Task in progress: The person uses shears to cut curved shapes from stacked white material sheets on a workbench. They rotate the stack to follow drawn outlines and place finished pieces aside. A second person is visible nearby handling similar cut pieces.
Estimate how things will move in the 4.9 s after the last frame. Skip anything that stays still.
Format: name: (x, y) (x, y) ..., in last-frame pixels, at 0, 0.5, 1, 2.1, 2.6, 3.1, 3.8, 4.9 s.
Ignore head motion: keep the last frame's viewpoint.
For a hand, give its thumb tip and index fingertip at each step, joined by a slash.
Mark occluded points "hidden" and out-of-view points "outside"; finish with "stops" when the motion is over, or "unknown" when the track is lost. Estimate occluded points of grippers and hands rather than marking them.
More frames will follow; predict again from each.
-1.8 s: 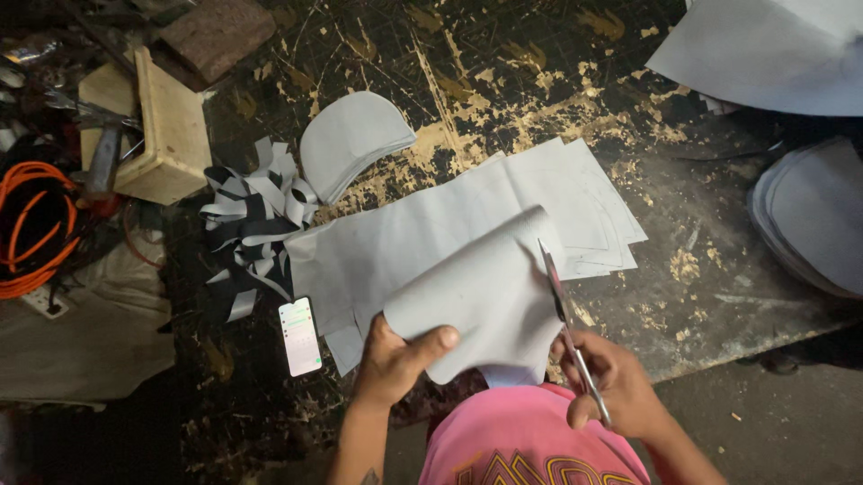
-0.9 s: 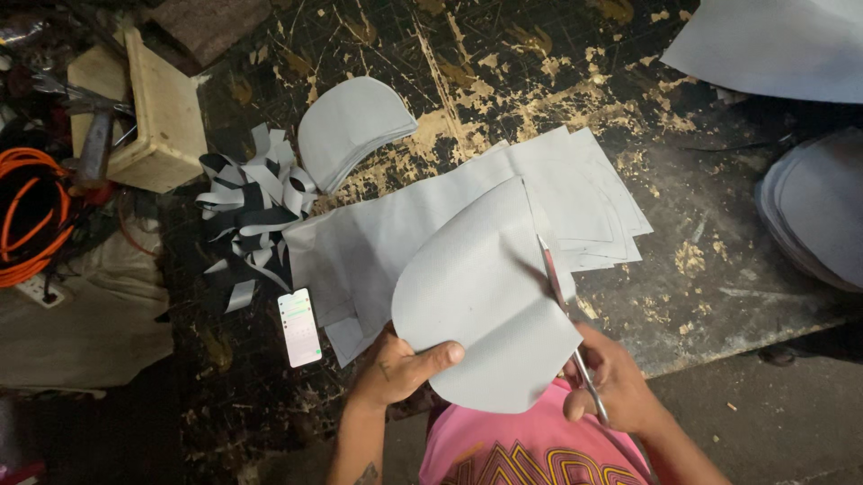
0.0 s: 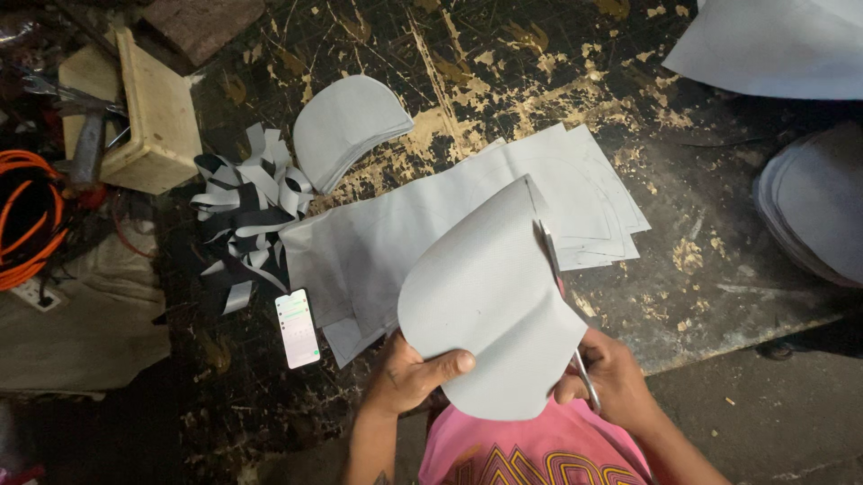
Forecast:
metal shears: (564, 304) (562, 294) (563, 289) (604, 308) (595, 293) (585, 282) stops
rounded white cut piece: (491, 307) (497, 317) (508, 328) (451, 327) (451, 328) (361, 179) (375, 127) (384, 140)
stack of rounded white pieces: (349, 127) (349, 127) (349, 127) (349, 127) (349, 127) (349, 127) (349, 127) (383, 137)
left hand: (467, 360)/(466, 310) (478, 379)/(481, 344) (488, 390)/(491, 356) (415, 345)/(411, 327) (437, 367)/(434, 342) (362, 177)/(362, 171) (336, 142)/(333, 129) (354, 143)/(323, 131)
right hand: (555, 395)/(549, 341) (561, 397)/(553, 344) (555, 391)/(548, 327) (587, 363)/(590, 334) (579, 348)/(586, 326) (568, 333)/(585, 316) (558, 290)/(560, 309) (567, 303)/(569, 301)

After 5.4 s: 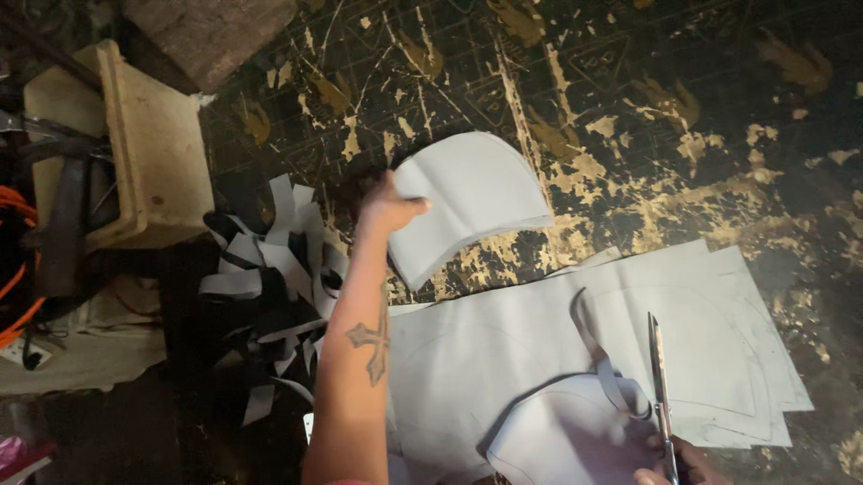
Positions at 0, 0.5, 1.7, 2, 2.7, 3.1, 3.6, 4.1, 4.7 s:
metal shears: (661, 401) (692, 422) outside outside outside outside outside outside outside
rounded white cut piece: (465, 195) (469, 216) stops
stack of rounded white pieces: (467, 201) (470, 223) stops
left hand: (429, 206)/(386, 171) (492, 296)/(477, 259) outside outside outside outside outside outside outside
right hand: (636, 463)/(652, 437) outside/(671, 454) outside outside outside outside outside outside outside

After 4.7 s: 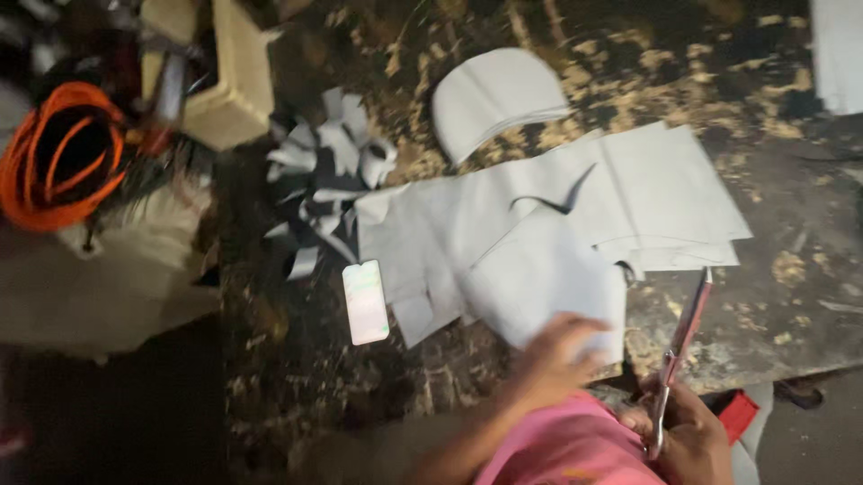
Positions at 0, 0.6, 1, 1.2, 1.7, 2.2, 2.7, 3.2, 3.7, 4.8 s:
metal shears: (676, 357) (663, 395) (678, 403) (669, 388) (719, 277) (800, 252) (682, 376) (667, 383) (679, 376) (674, 364)
white sheet with drawn outline: (550, 286) (550, 286) (559, 300) (563, 296) (608, 300) (629, 258) (647, 187) (666, 205) (697, 231) (694, 228)
left hand: (597, 360)/(600, 337) (541, 360)/(535, 340) (599, 374)/(627, 327) (598, 355)/(619, 325) (601, 414)/(596, 412) (573, 298)/(603, 285) (649, 253)/(662, 254) (668, 246)/(673, 232) (701, 288)/(709, 279) (688, 287)/(691, 284)
right hand: (628, 419)/(641, 388) (617, 435)/(641, 394) (626, 429)/(648, 403) (625, 413)/(644, 402) (644, 308)/(667, 305) (714, 283)/(720, 288) (662, 449)/(640, 386) (664, 471)/(626, 402) (650, 453)/(636, 379) (627, 431)/(633, 387)

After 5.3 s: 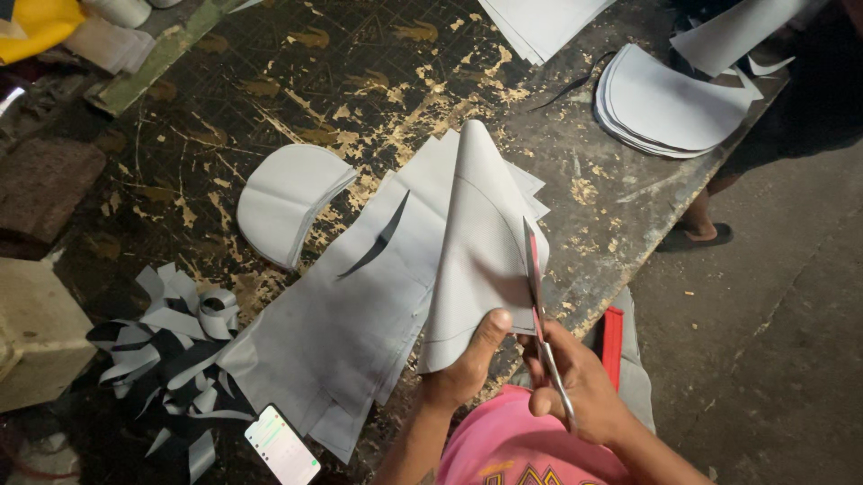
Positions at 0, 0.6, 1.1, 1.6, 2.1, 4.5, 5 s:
metal shears: (541, 326) (534, 321) (535, 317) (545, 323) (547, 320) (469, 259) (486, 269)
white sheet with drawn outline: (480, 249) (468, 251) (468, 246) (461, 270) (484, 274) hidden hidden
left hand: (501, 315)/(495, 284) (487, 314)/(489, 296) (482, 313)/(479, 282) (486, 343)/(487, 308) (488, 348)/(492, 312) unknown
right hand: (538, 410)/(519, 339) (527, 405)/(522, 352) (528, 397)/(523, 354) (550, 403)/(528, 348) (545, 402)/(530, 349) (504, 313)/(487, 301) (497, 323)/(488, 301)

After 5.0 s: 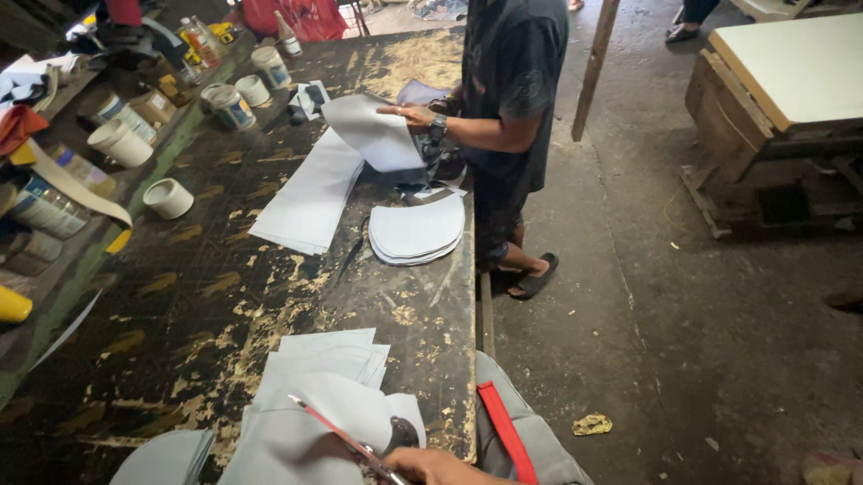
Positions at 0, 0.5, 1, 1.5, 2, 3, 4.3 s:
metal shears: (361, 449) (369, 454) (401, 438) (401, 445) (400, 446) (398, 459) (406, 469)
right hand: outside/(382, 475) outside outside/(406, 468) outside/(405, 474) outside/(410, 479) outside/(402, 483) outside

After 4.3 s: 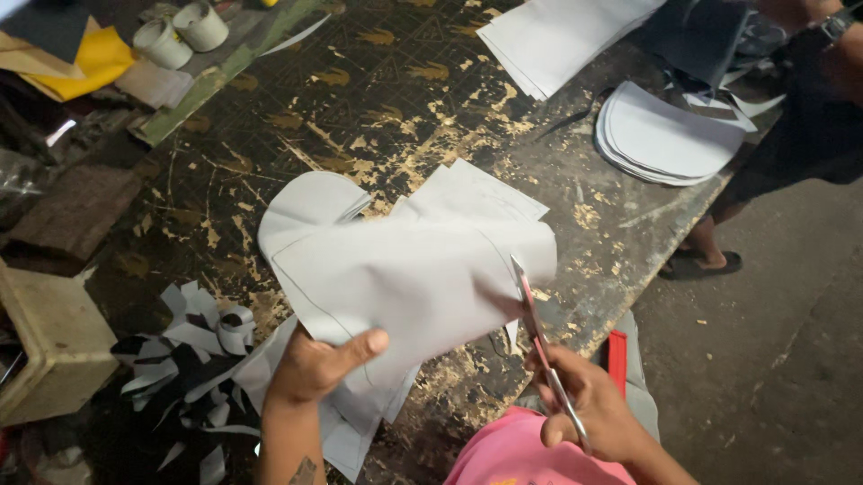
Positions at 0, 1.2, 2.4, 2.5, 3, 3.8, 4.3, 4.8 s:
metal shears: (541, 350) (530, 347) (531, 347) (528, 347) (525, 352) (533, 349) (458, 355) (500, 344)
white sheet with drawn outline: (402, 290) (400, 291) (413, 286) (408, 279) (394, 271) (427, 309) (359, 292) (401, 267)
left hand: (377, 333)/(376, 297) (365, 334)/(368, 283) (367, 317)/(366, 275) (365, 314)/(361, 267) (352, 306)/(353, 254) (385, 277)/(385, 280) (343, 276)/(320, 258) (366, 259)/(341, 245)
right hand: (541, 440)/(526, 367) (521, 429)/(526, 381) (521, 433)/(522, 376) (522, 435)/(522, 378) (522, 434)/(524, 386) (547, 451)/(524, 379) (487, 407)/(473, 390) (514, 393)/(504, 362)

